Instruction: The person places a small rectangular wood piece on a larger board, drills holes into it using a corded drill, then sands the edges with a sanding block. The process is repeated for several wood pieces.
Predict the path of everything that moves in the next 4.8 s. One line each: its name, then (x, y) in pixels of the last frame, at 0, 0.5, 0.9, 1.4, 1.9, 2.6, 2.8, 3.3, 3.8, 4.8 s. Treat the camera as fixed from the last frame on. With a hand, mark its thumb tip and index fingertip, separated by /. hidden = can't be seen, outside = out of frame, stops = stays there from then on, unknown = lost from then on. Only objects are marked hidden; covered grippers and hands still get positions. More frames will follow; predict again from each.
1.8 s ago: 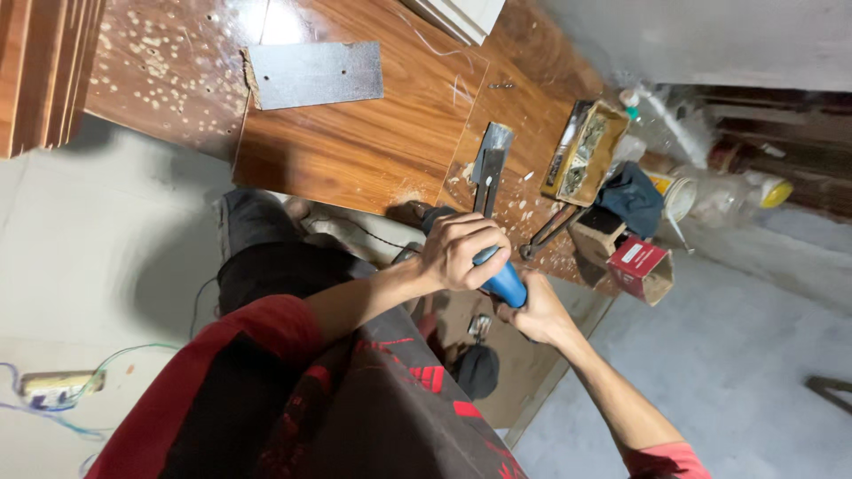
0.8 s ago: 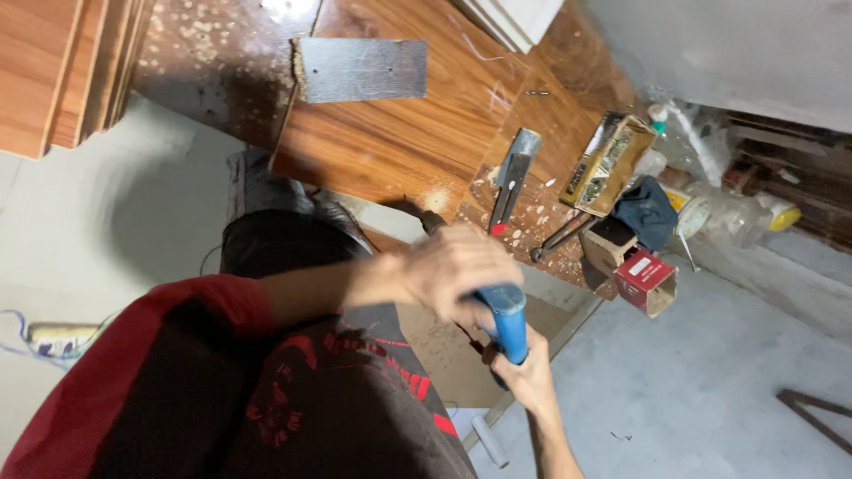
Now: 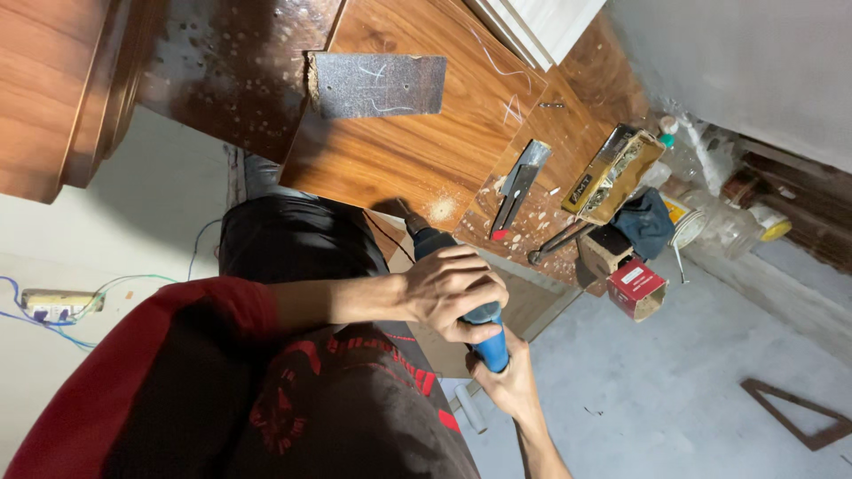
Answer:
blue corded drill: (466, 295) (448, 275) (448, 259) (475, 259) (580, 312) (553, 273) (577, 249) (585, 233) stops
small dark rectangular wood piece: (378, 85) (378, 85) (378, 85) (378, 85) (456, 79) (636, 177) stops
glossy wooden board marked 4: (413, 122) (413, 122) (413, 122) (423, 113) (456, 123) (425, 104) (451, 46) (424, 70) (404, 182) (330, 329)
left hand: (494, 331)/(493, 300) (469, 322)/(468, 290) (463, 300)/(462, 267) (411, 165)/(410, 147) (436, 110)/(438, 56) (500, 209)/(516, 180) (349, 98)/(342, 62) (299, 103)/(299, 95) (307, 295)/(314, 254) (308, 312)/(311, 291)
right hand: (472, 359)/(475, 342) (457, 354)/(458, 335) (459, 338)/(456, 318) (475, 332)/(471, 301) (509, 323)/(510, 297) (505, 276)/(517, 281) (497, 256)/(517, 262) (409, 188)/(410, 169) (373, 272)/(376, 247) (301, 354)/(296, 342)

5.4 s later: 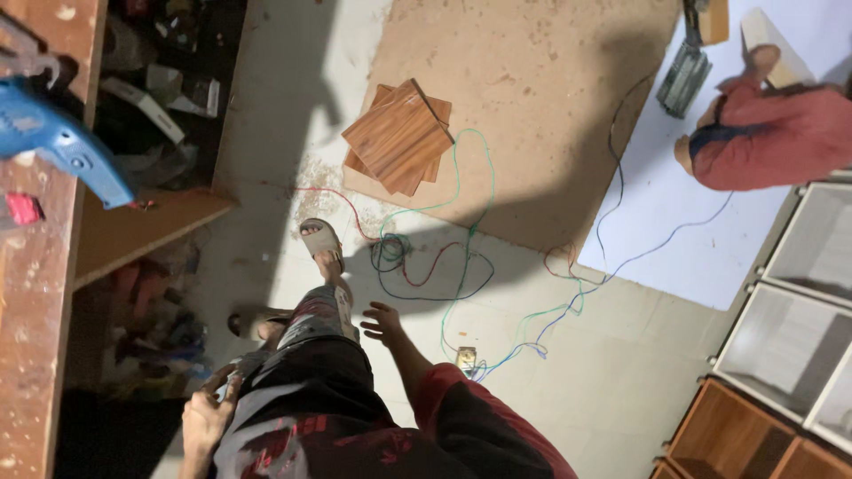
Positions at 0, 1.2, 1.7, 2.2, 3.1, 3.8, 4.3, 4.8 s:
glossy wooden board marked 3: (28, 437) (28, 437) outside outside outside outside outside outside
left hand: (239, 380)/(229, 368) outside outside outside outside outside outside outside
right hand: (368, 302)/(369, 294) (86, 430)/(71, 409) outside outside outside outside outside outside

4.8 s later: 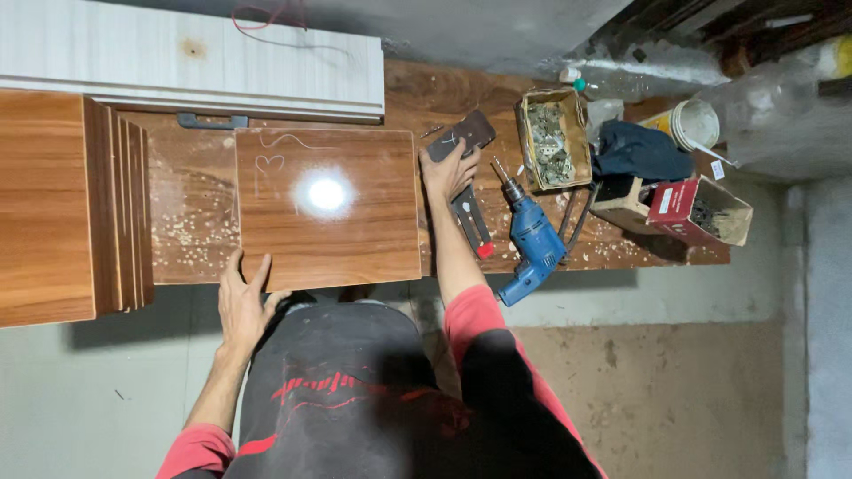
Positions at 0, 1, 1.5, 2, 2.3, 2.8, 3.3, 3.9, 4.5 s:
small dark rectangular wood piece: (459, 140) (293, 284) (312, 277) (301, 278) (302, 272) (295, 260) stops
left hand: (291, 295)/(268, 256) (262, 296)/(261, 277) (272, 305)/(243, 274) (270, 303)/(250, 277) (278, 293)/(255, 266) (266, 283)/(245, 260) (263, 284)/(242, 262) (264, 278)/(243, 256) (304, 297)/(292, 273)
right hand: (426, 153)/(468, 139) (338, 300)/(310, 293) (368, 297)/(373, 256) (352, 295)/(355, 251) (350, 293)/(357, 250) (344, 286)/(352, 241) (344, 283)/(348, 240) (338, 282)/(344, 238) (333, 288)/(356, 229)

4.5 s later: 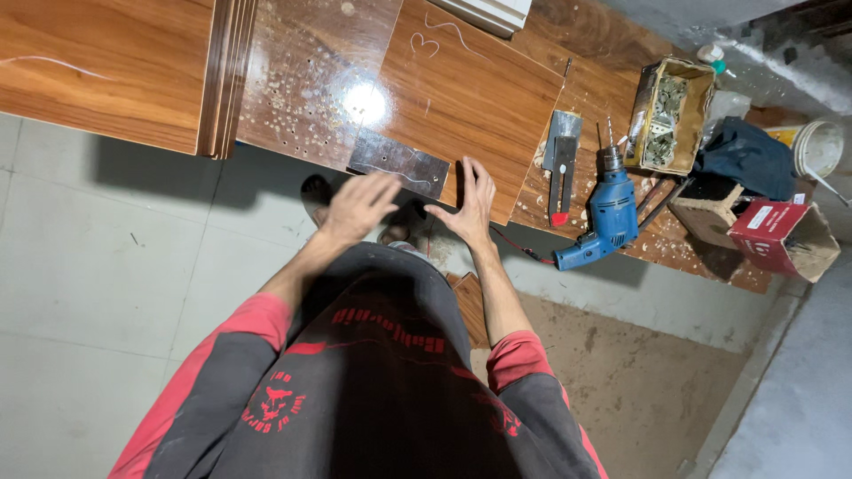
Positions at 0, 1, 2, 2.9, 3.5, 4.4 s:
blue corded drill: (614, 209) (611, 215) (543, 263) (496, 211) (475, 203) (468, 191)
small dark rectangular wood piece: (399, 165) (396, 164) (389, 191) (387, 184) (387, 180) (394, 187)
left hand: (394, 209)/(394, 182) (400, 198)/(412, 186) (401, 221)/(412, 208) (407, 215)/(416, 204) (410, 215)/(418, 204) (417, 222)/(425, 209)
right hand: (422, 209)/(467, 158) (586, 243)/(590, 245) (561, 299)/(542, 275) (517, 248)/(502, 188) (498, 238)/(476, 187) (489, 232)/(470, 166)

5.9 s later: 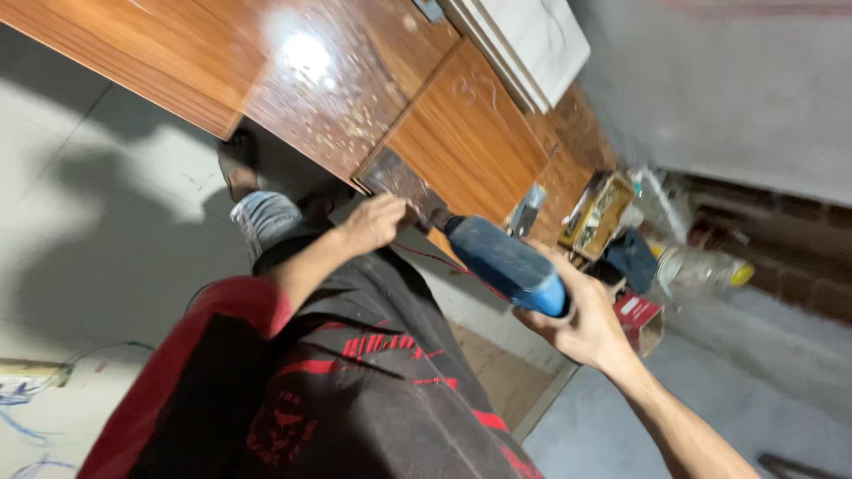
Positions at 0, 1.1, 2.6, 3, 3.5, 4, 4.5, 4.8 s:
blue corded drill: (506, 263) (502, 267) (491, 268) (482, 272) (491, 283) (461, 253) (454, 245) (458, 243)
small dark rectangular wood piece: (402, 186) (413, 110) stops
glossy wooden board marked 3: (459, 149) (469, 147) (443, 159) (439, 171) (440, 173) (437, 163) (432, 168) (432, 168)
left hand: (392, 234)/(391, 229) (396, 167)/(395, 155) (526, 272)/(526, 249) (364, 187)/(358, 158) (366, 189)/(360, 167) (361, 183)/(364, 166) (502, 271)/(501, 230) (500, 255)/(502, 234)
right hand: (516, 314)/(523, 244) (495, 304)/(519, 252) (498, 298)/(505, 269) (496, 309)/(502, 256) (501, 319)/(517, 258) (475, 296)/(492, 237) (478, 292)/(480, 250) (478, 289)/(485, 250)

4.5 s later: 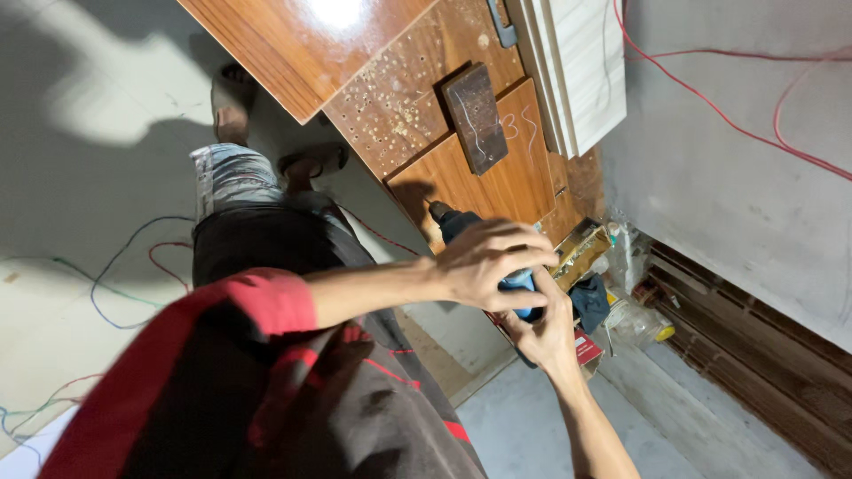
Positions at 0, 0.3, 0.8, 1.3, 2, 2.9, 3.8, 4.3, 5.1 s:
blue corded drill: (495, 261) (499, 259) (495, 256) (508, 263) (599, 336) (529, 319) (526, 308) (526, 308) hidden
glossy wooden board marked 3: (479, 180) (479, 180) (479, 180) (540, 200) (538, 186) (557, 200) (536, 169) (564, 225) (484, 338)
left hand: (534, 299)/(543, 260) (535, 282)/(540, 262) (529, 280)/(536, 259) (471, 200)/(479, 184) (455, 150)/(476, 124) (477, 244)/(511, 216) (443, 145)/(445, 106) (475, 167)/(487, 159) (419, 276)/(427, 272)
right hand: (498, 309)/(512, 270) (499, 306)/(516, 271) (496, 300)/(514, 261) (503, 300)/(528, 246) (559, 370)/(606, 332) (514, 331)/(507, 326) (478, 254)/(471, 251) (507, 331)/(511, 313) (358, 341)/(373, 325)

